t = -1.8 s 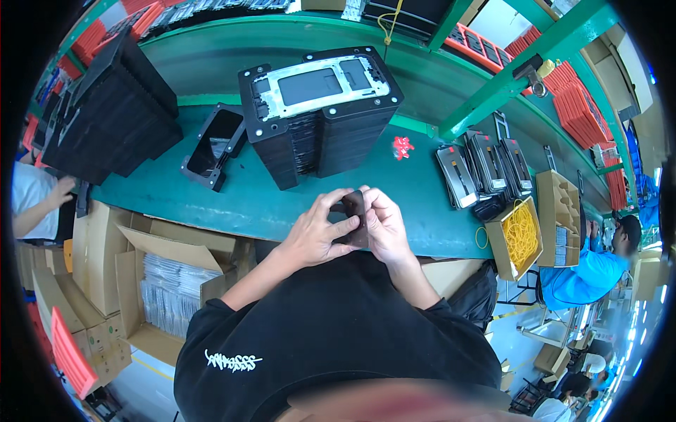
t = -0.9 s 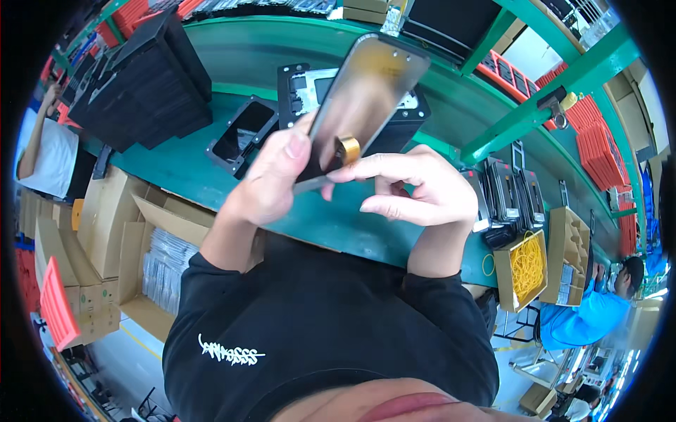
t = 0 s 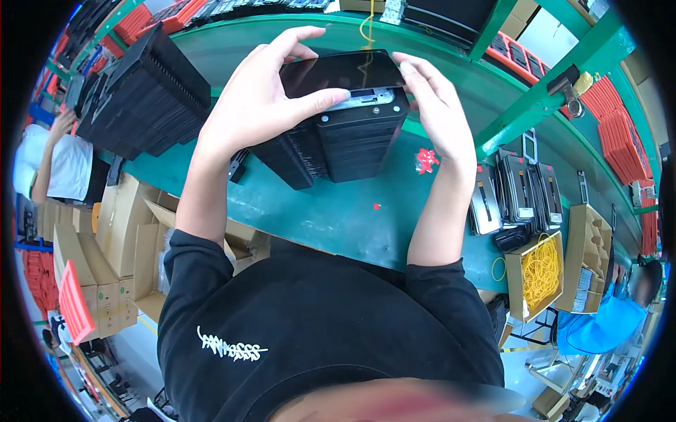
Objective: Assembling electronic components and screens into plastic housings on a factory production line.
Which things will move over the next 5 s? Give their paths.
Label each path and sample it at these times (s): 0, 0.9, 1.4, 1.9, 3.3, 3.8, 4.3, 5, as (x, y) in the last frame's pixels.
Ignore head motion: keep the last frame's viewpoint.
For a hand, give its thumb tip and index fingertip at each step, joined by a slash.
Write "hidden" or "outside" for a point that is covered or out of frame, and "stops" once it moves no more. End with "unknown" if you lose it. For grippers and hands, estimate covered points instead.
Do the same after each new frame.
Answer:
phone screen with flex cable: (343, 74) (325, 90) (328, 93) (327, 91) (323, 92) (246, 78) (228, 141) (227, 148)
black plastic fixture tray: (349, 103) (349, 103) (322, 96) (325, 95) (318, 96) (244, 83) (228, 144) (227, 150)
silver phone mid-frame: hidden hidden hidden hidden hidden hidden (494, 112) (438, 114)
small pry tool on yellow elastic cord: (369, 37) (369, 37) (369, 37) (369, 37) (315, 172) (474, 79) (428, 62) (366, 47)
left hand: (331, 97)/(319, 33) (276, 108)/(273, 51) (266, 107)/(279, 85) (251, 112)/(275, 83) (285, 145)/(284, 79) (223, 109)/(218, 96) (233, 169)/(216, 144) (237, 171)/(214, 142)
right hand: (403, 68)/(393, 59) (388, 86)/(387, 46) (397, 88)/(380, 64) (404, 62)/(388, 49) (333, 156)/(323, 156) (459, 68)/(464, 68) (434, 70)/(446, 62) (456, 94)/(471, 94)

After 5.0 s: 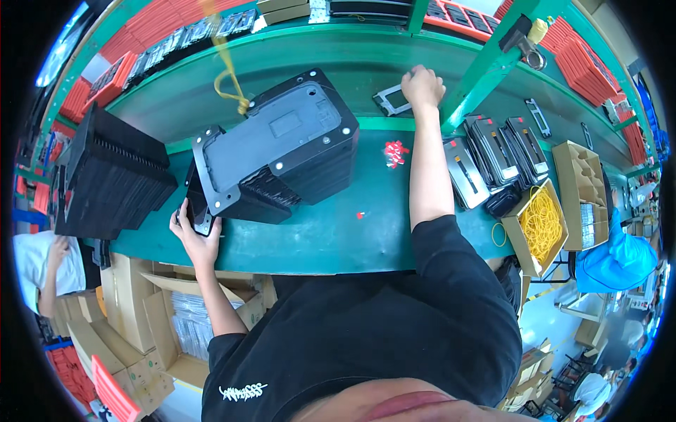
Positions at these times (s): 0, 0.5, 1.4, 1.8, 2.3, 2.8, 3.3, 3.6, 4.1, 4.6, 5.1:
phone screen with flex cable: (465, 173) (465, 173) (465, 173) (465, 173) (463, 175) (364, 251) (321, 255) (293, 259) (196, 253) (267, 128) (278, 129)
silver phone mid-frame: (395, 100) (397, 53) (241, 152) (236, 165) (263, 167) (263, 167) (263, 167) (263, 167) (263, 167) (263, 167) hidden
clear film with red pull tab: hidden hidden hidden hidden (450, 160) (423, 167) (387, 177) (384, 157) hidden hidden hidden
left hand: (217, 221)/(185, 200) (217, 218)/(182, 199) (258, 194)/(208, 130) (259, 201)/(224, 139) (265, 255)/(281, 252) (378, 271)/(366, 214) (334, 279)/(334, 241) (279, 259)/(314, 227) (199, 270)/(245, 186) (263, 140)/(226, 73) (275, 151)/(237, 71)
right hand: (407, 75)/(422, 69) (411, 70)/(416, 75) (296, 106)/(306, 70) (297, 106)/(308, 63) (448, 192)/(453, 180) (371, 242)/(370, 224) (370, 189)/(376, 189) (381, 146)/(382, 138) (321, 230)/(297, 222) (366, 57)/(354, 53) (333, 100)/(331, 74)

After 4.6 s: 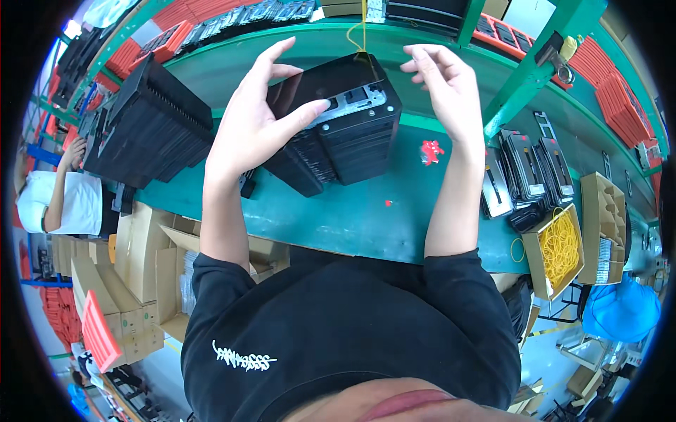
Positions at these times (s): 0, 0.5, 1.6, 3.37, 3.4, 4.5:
phone screen with flex cable: (325, 87) (333, 92) (323, 102) (317, 105) (318, 104) (242, 152)
black plastic fixture tray: (336, 103) (336, 103) (336, 103) (323, 108) (325, 106) (244, 154)
small pry tool on yellow elastic cord: (361, 44) (361, 44) (361, 44) (321, 183) (318, 178) (458, 57)
left hand: (315, 105)/(291, 43) (323, 117)/(302, 43) (272, 134)/(271, 88) (296, 160)/(287, 107) (293, 157)/(284, 105) (246, 184)/(221, 166)
right hand: (415, 52)/(405, 49) (382, 85)/(382, 65) (375, 88)/(378, 65) (318, 189)/(325, 183) (317, 186)/(325, 180) (479, 66)/(448, 65)

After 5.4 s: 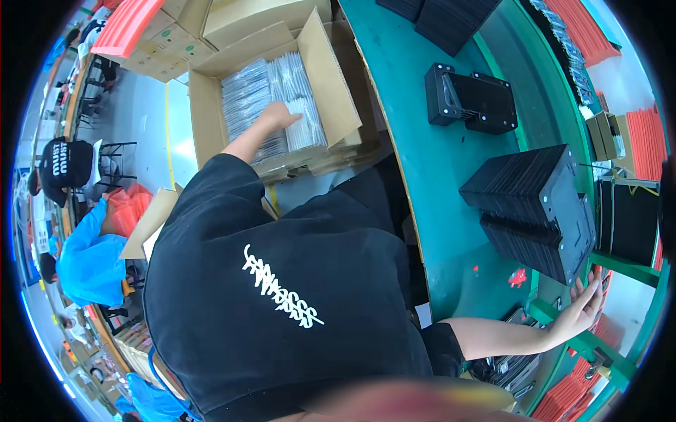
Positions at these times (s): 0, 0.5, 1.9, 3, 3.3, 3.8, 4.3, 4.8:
small pry tool on yellow elastic cord: (611, 257) (609, 222) stops
bundle of bubble-wrap sleeves: (287, 79) (287, 79) (289, 79) (276, 50) (414, 158) (417, 227) (377, 112) (404, 220)
yellow rubber band: hidden hidden hidden hidden (416, 134) (409, 234) (398, 267) (401, 245)
left hand: (300, 117)/(282, 118) (289, 78)/(278, 72) (292, 72)/(275, 62) (223, 44)/(250, 26) (360, 85)/(412, 92) (420, 181)/(441, 195) (352, 67)/(391, 76) (375, 206)/(399, 208)
right hand: (596, 285)/(598, 277) (592, 290)/(596, 281) (593, 284)/(595, 274) (582, 318)/(590, 296) (447, 265)/(474, 233) (424, 264)/(435, 273) (386, 277)/(400, 284) (395, 255)/(416, 259)

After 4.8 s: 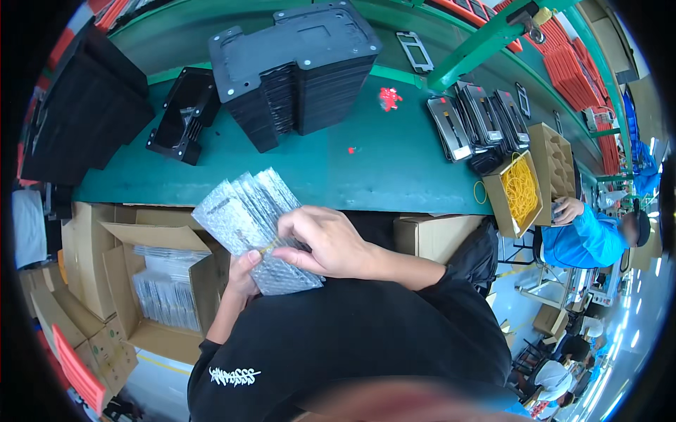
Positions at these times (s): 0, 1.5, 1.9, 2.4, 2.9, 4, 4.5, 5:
bundle of bubble-wrap sleeves: (257, 230) (252, 210) (336, 196) (408, 141) (434, 113) (464, 114) (477, 205) (450, 227)
yellow rubber band: (266, 249) (526, 174) hidden hidden hidden hidden hidden hidden
stack of phone screens: hidden hidden hidden hidden hidden (392, 159) (406, 143) (406, 170)
left hand: (240, 250)/(263, 218) (240, 178)/(311, 161) (322, 144)/(346, 157) (400, 173)/(388, 97) (433, 167)/(396, 69) (403, 171)/(396, 115) (405, 165)/(401, 137) (393, 162)/(402, 148)
right hand: (276, 257)/(286, 237) (519, 176)/(526, 166) (363, 205)/(334, 180) (400, 171)/(419, 125) (444, 155)/(438, 117) (511, 134)/(494, 100) (486, 166)/(477, 156) (431, 184)/(425, 157)

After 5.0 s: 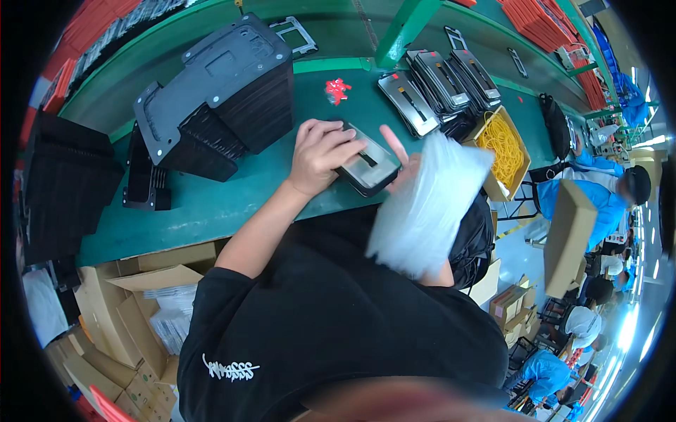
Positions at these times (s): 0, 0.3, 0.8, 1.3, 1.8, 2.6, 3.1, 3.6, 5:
silver phone mid-frame: (294, 37) (294, 37) (294, 37) (294, 37) (294, 37) (294, 37) (294, 37) (220, 46) (122, 135)
bundle of bubble-wrap sleeves: (428, 206) (382, 208) (426, 119) (387, 136) (165, 312) (177, 297) hidden hidden hidden
stack of phone screens: (364, 160) (351, 142) hidden hidden hidden hidden hidden hidden hidden
left hand: (350, 155)/(354, 140) (360, 168)/(371, 156) (347, 141)/(345, 119) (372, 185)/(348, 115) (166, 336)/(158, 308) (174, 297)/(167, 312) (147, 305)/(136, 308) (232, 213)/(229, 211) (231, 208)/(231, 211)
right hand: (394, 168)/(386, 139) (404, 175)/(379, 171) (437, 95)/(427, 102) (421, 138)/(411, 112) (299, 179)/(295, 174) (302, 175)/(301, 176) (337, 57)/(335, 57) (250, 41)/(248, 36) (211, 73)/(239, 62)

